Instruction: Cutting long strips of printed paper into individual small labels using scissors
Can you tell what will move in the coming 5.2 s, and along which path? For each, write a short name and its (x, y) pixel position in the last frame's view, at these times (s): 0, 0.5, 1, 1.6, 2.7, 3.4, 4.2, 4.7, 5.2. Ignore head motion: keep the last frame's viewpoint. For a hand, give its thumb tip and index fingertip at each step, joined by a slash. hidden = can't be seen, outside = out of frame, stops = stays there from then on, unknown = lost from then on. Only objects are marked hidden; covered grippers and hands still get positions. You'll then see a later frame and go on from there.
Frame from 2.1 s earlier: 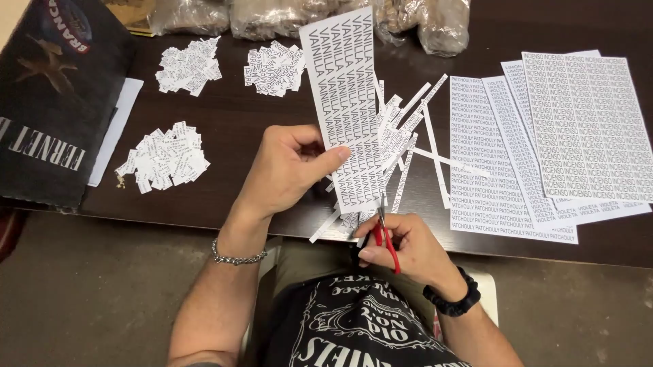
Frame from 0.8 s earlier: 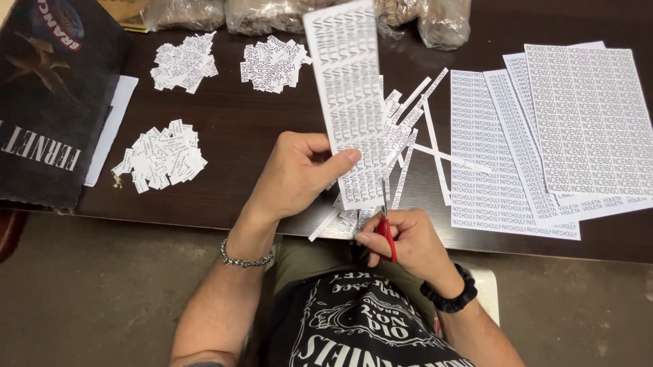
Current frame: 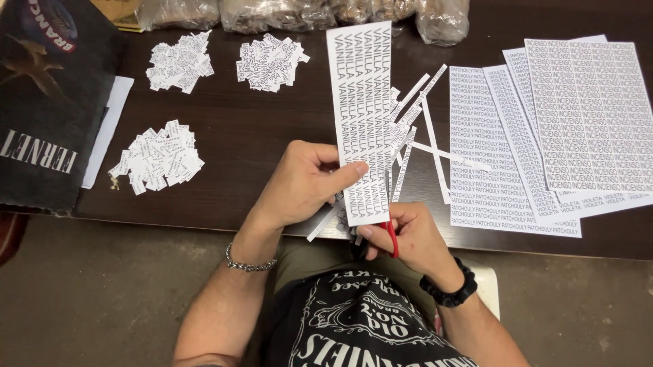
red-handled scissors: (390, 219) (388, 222) (390, 219) (388, 214) (393, 209) (383, 198) (380, 174) (382, 173) (377, 176)
paper sheet printed VAINILLA: (363, 126) (359, 129) (360, 143) (362, 154) (370, 172) (361, 179) (357, 186) (358, 192) (356, 198)
left hand: (359, 171)/(362, 169) (358, 172)/(361, 168) (361, 181)/(364, 177) (367, 169)/(368, 162) (359, 180)/(359, 185) (366, 137)/(356, 151) (358, 141)/(351, 153) (357, 149)/(352, 159) (355, 123)/(350, 141)
right hand: (359, 230)/(362, 238) (356, 226)/(354, 230) (357, 227)/(357, 222) (356, 236)/(355, 218) (359, 222)/(367, 217) (355, 216)/(359, 205) (339, 192)/(350, 186) (340, 190)/(354, 185) (341, 197)/(350, 190)

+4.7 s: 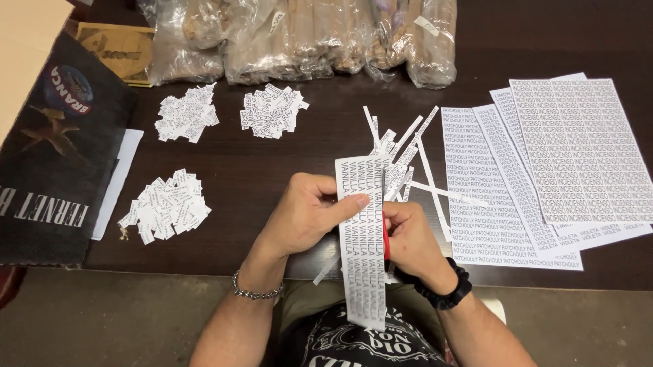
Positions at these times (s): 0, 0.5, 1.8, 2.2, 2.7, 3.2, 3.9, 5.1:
red-handled scissors: (385, 219) (379, 221) (414, 179) (397, 208) (374, 242) (377, 241) (382, 238) (386, 236)
paper sheet printed VAINILLA: (362, 241) (361, 248) (363, 185) (309, 136) (326, 129) (332, 139) (344, 147) (354, 165)
left hand: (360, 200)/(355, 207) (357, 177)/(353, 192) (370, 177)/(362, 177) (331, 169)/(328, 170) (337, 174)/(333, 176) (339, 175)/(339, 174) (346, 185)/(346, 183) (362, 198)/(365, 191)
right hand: (345, 237)/(358, 232) (346, 243)/(354, 235) (362, 188)/(378, 174) (367, 230)/(367, 207) (356, 268)/(351, 250) (354, 264)/(351, 252) (356, 261)/(355, 256) (357, 253)/(361, 260)

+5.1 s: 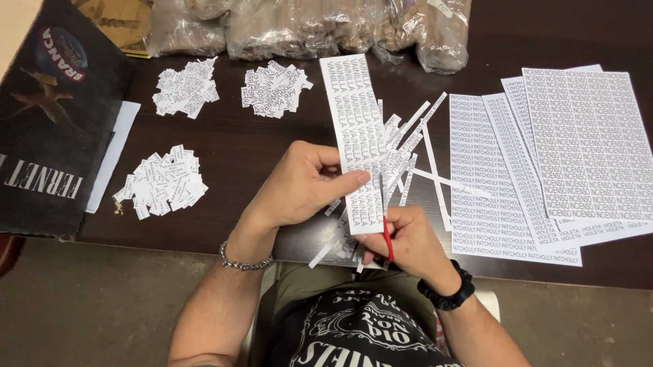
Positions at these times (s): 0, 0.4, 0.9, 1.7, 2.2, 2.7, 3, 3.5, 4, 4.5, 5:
paper sheet printed VAINILLA: (356, 146) (358, 152) (357, 167) (361, 168) (365, 177) (365, 186) (362, 192) (364, 197) (364, 209) (363, 212) (368, 223)
left hand: (362, 180)/(366, 173) (358, 185)/(362, 182) (366, 191)/(373, 184) (357, 177)/(357, 185) (357, 184)/(356, 191) (358, 193)/(358, 196) (355, 174)/(354, 175) (354, 176)/(351, 183) (359, 184)/(354, 191) (363, 188)/(361, 192) (366, 169)/(332, 190)
right hand: (354, 236)/(358, 243) (357, 236)/(355, 233) (358, 235)/(358, 227) (360, 235)/(361, 226) (357, 230)/(363, 226) (358, 232)/(372, 233) (357, 236)/(368, 236) (352, 237)/(356, 228) (359, 232)/(358, 217) (354, 230)/(356, 219) (346, 233)/(362, 236)

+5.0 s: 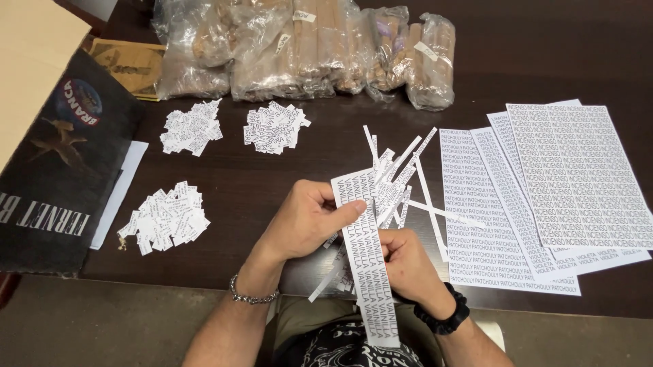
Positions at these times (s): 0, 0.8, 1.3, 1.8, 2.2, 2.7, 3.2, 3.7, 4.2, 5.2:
red-handled scissors: (380, 243) (377, 243) (377, 244) (375, 243) (374, 240) (397, 211) (423, 211) (369, 259) (368, 258) (374, 258)
paper sheet printed VAINILLA: (366, 258) (362, 254) (360, 261) (359, 270) (357, 262) (358, 228) (336, 180) (329, 151) (333, 151) (344, 162)
left hand: (363, 205)/(330, 226) (354, 216)/(353, 222) (359, 207)/(358, 208) (351, 206)/(355, 214) (354, 204)/(357, 211) (347, 179)/(347, 186) (352, 211)/(347, 213) (336, 193)/(324, 214) (332, 197)/(328, 207) (343, 208)/(339, 219)
right hand: (345, 268)/(361, 270) (352, 263)/(356, 256) (353, 265)/(355, 254) (345, 266)/(350, 255) (347, 258)/(352, 251) (355, 227)/(365, 212) (379, 220)/(382, 210) (345, 287)/(344, 269) (346, 285)/(344, 268) (347, 280)/(348, 278)

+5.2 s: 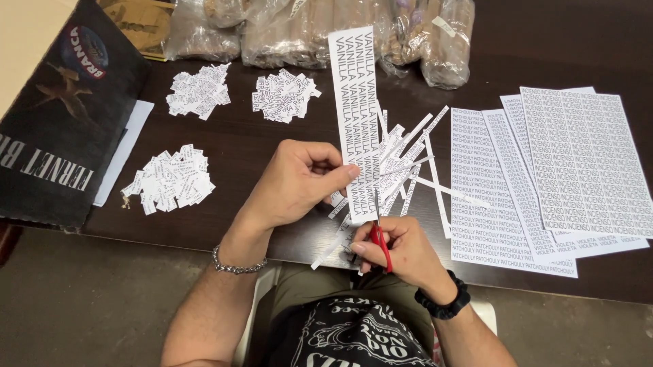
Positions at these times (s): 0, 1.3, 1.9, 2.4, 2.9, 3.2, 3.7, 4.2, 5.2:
red-handled scissors: (379, 228) (382, 228) (386, 227) (386, 224) (386, 227) (385, 226) (385, 224) (388, 221) (389, 218)
paper sheet printed VAINILLA: (357, 126) (362, 143) (368, 156) (373, 159) (369, 172) (368, 176) (372, 185) (374, 199) (374, 232)
left hand: (353, 173)/(348, 184) (359, 187)/(355, 194) (364, 193)/(363, 201) (365, 197)/(362, 205) (360, 204)/(358, 207) (360, 178)/(359, 189) (367, 186)/(367, 197) (364, 199)/(363, 209) (366, 197)/(359, 209)
right hand: (351, 248)/(352, 247) (352, 242)/(355, 246) (350, 243)/(351, 239) (352, 240)/(354, 235) (355, 246)/(357, 239) (352, 241)/(354, 235) (349, 237)/(353, 231) (358, 236)/(367, 232) (357, 239)/(369, 235)

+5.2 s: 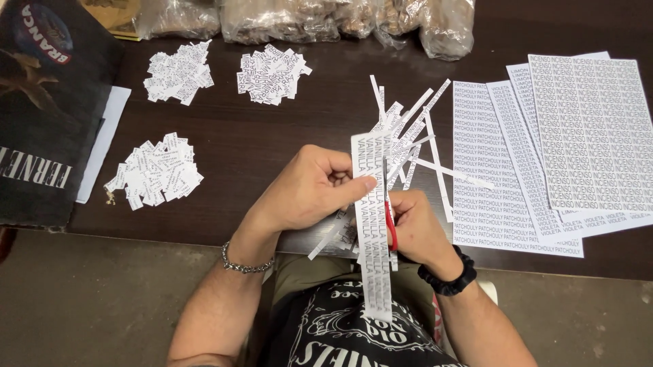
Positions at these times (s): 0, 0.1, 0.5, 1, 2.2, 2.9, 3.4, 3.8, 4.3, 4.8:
red-handled scissors: (388, 206) (389, 206) (389, 206) (388, 204) (386, 190) (435, 77) (382, 208) (373, 207) (376, 207) (380, 212)
paper sheet printed VAINILLA: (371, 222) (374, 227) (375, 222) (374, 217) (372, 211) (374, 113) (332, 68) (355, 104) (359, 119) (367, 143)
left hand: (362, 185)/(355, 198) (362, 185)/(356, 199) (366, 182)/(360, 199) (364, 184)/(359, 198) (365, 158)/(364, 172) (371, 148)/(359, 145) (351, 123)/(346, 133) (367, 146)/(361, 161) (365, 147)/(365, 158) (362, 159)/(360, 174)
right hand: (354, 230)/(366, 223) (357, 227)/(369, 221) (354, 232)/(381, 228) (359, 228)/(377, 225) (350, 210)/(359, 204) (376, 98)/(396, 74) (358, 238)/(358, 217) (349, 236)/(347, 214) (349, 232)/(349, 219) (350, 231)/(354, 233)

